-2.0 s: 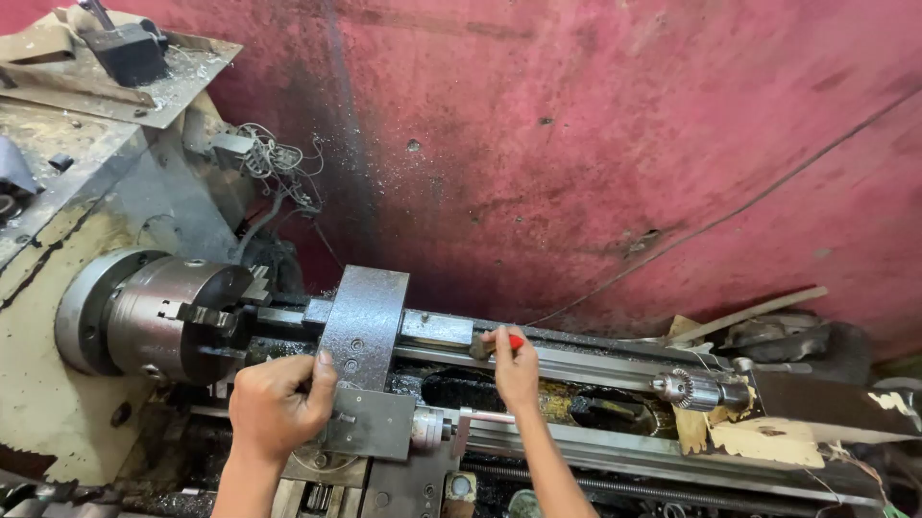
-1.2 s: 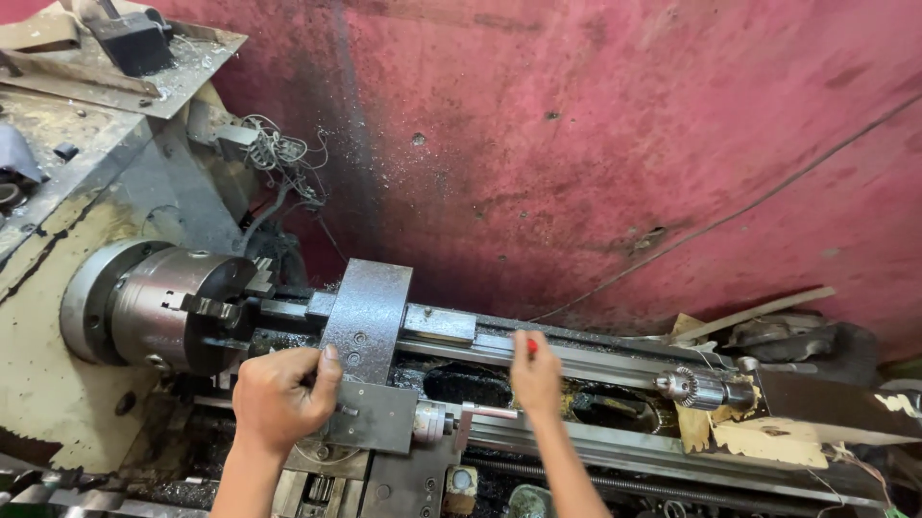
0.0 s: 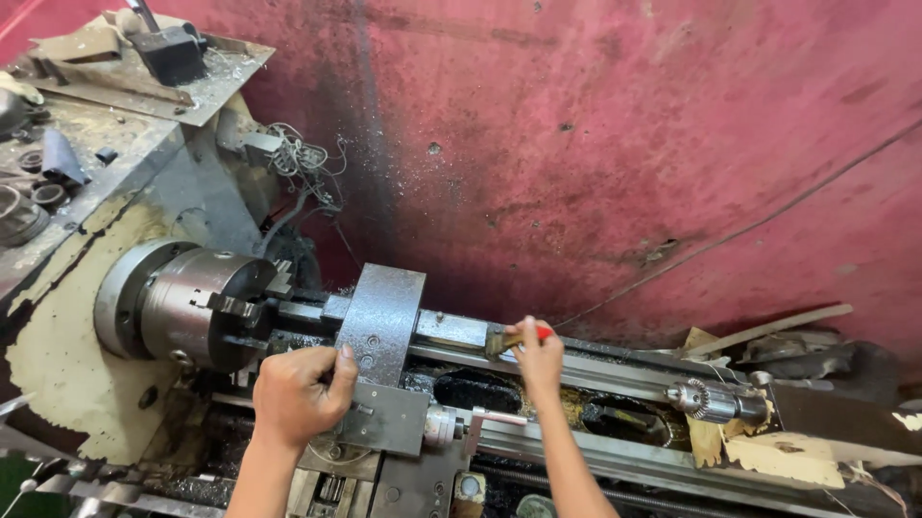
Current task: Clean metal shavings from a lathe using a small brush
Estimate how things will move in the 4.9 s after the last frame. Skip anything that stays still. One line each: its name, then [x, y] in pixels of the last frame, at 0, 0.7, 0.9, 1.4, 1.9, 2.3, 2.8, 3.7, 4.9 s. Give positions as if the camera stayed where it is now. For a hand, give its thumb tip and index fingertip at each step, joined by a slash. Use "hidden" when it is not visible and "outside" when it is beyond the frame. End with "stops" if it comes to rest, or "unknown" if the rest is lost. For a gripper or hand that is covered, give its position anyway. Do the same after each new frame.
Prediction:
small red-handled brush: [519, 338] [597, 354] [541, 344] [631, 355] [526, 337] [623, 354] [528, 347] [554, 396] [508, 385]
right hand: [526, 319]/[513, 327] [589, 342]/[584, 353] [533, 333]/[522, 339] [627, 348]/[630, 344] [519, 326]/[507, 337] [615, 342]/[612, 347] [517, 337]/[513, 341] [553, 394]/[553, 382] [512, 386]/[510, 371]

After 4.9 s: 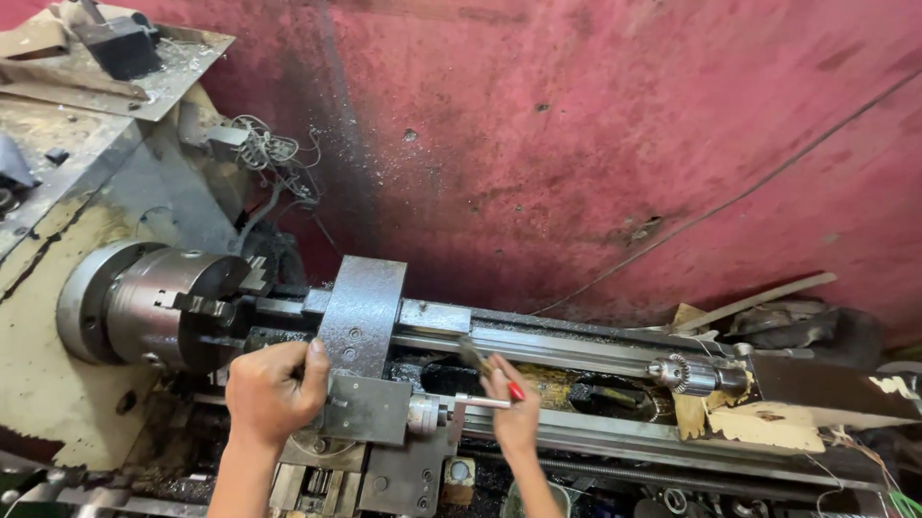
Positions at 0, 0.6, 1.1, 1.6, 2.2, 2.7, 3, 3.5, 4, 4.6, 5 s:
small red-handled brush: [490, 371] [672, 402] [500, 380] [664, 393] [477, 362] [663, 401] [541, 381] [511, 364] [578, 384] [454, 354] [606, 385]
right hand: [494, 372]/[491, 358] [664, 400]/[664, 394] [497, 397]/[496, 371] [653, 386]/[647, 395] [476, 362]/[474, 350] [656, 396]/[657, 392] [539, 385]/[538, 370] [514, 367]/[511, 357] [581, 384]/[579, 375] [462, 355]/[456, 347] [612, 389]/[611, 375]

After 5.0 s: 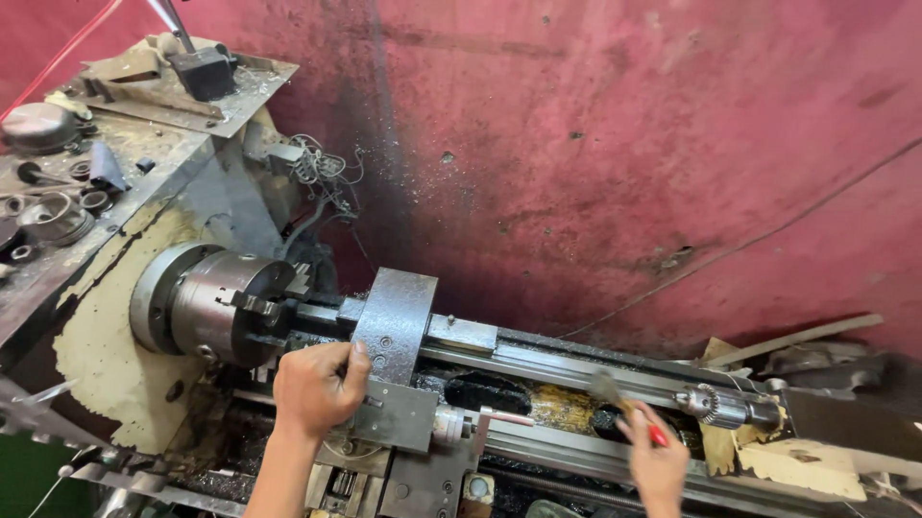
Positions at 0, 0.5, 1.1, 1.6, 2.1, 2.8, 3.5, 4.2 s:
small red-handled brush: [630, 411] [682, 435] [479, 374] [497, 374] [702, 441] [480, 376] [601, 405] [632, 420]
right hand: [635, 416]/[634, 403] [679, 433]/[689, 426] [483, 376]/[479, 362] [501, 376]/[499, 364] [691, 440]/[701, 428] [486, 378]/[483, 369] [604, 410]/[596, 397] [629, 426]/[637, 411]

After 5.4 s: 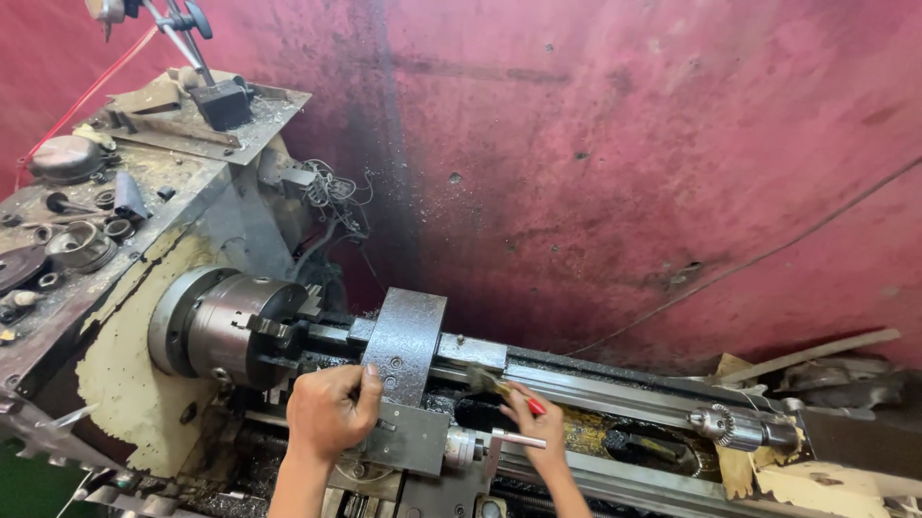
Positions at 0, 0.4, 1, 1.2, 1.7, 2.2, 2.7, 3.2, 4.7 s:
small red-handled brush: [506, 391] [612, 420] [711, 457] [688, 451] [528, 409] [493, 387] [718, 456] [532, 414] [505, 414]
right hand: [511, 395]/[507, 383] [620, 428]/[615, 415] [703, 457]/[713, 447] [687, 447]/[697, 442] [527, 417]/[527, 401] [500, 391]/[496, 380] [710, 447]/[714, 456] [532, 420]/[528, 406] [511, 407]/[505, 407]

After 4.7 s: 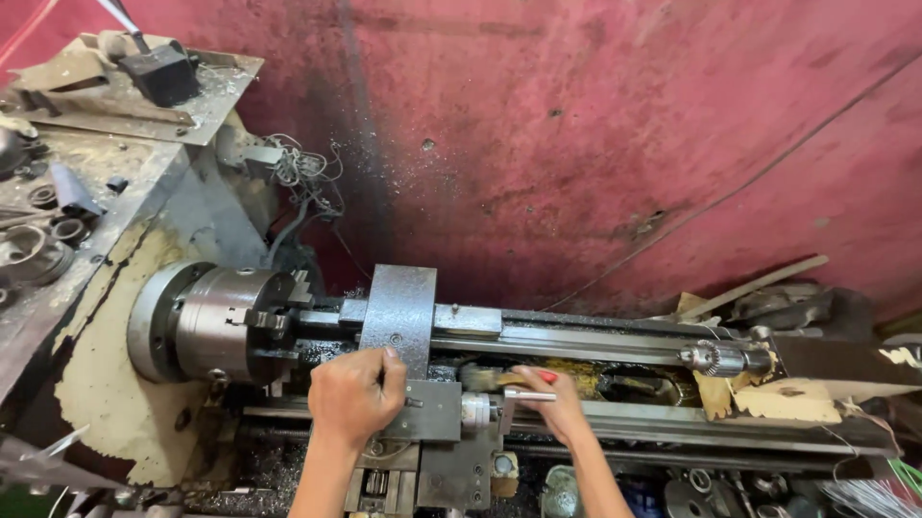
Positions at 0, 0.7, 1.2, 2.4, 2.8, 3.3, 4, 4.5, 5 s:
small red-handled brush: [511, 378] [595, 399] [502, 382] [634, 413] [562, 415] [708, 411] [549, 418] [618, 416] [558, 420]
right hand: [518, 371]/[510, 371] [598, 394]/[588, 391] [498, 376]/[488, 383] [633, 413]/[637, 411] [569, 410]/[560, 409] [706, 418]/[704, 428] [544, 414]/[536, 415] [622, 411]/[630, 437] [562, 415]/[555, 418]

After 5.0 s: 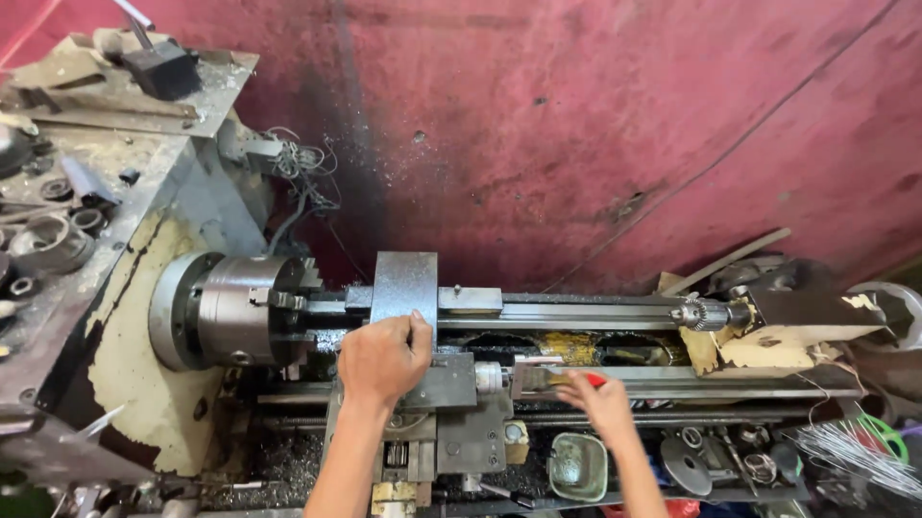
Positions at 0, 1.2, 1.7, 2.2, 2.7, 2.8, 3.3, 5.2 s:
small red-handled brush: [565, 380] [604, 419] [655, 420] [582, 422] [632, 415] [579, 415] [710, 410] [692, 415]
right hand: [568, 373]/[561, 379] [611, 421]/[602, 412] [659, 427]/[655, 411] [592, 433]/[584, 412] [620, 419]/[608, 408] [584, 425]/[576, 406] [715, 388]/[711, 375] [677, 427]/[669, 410]

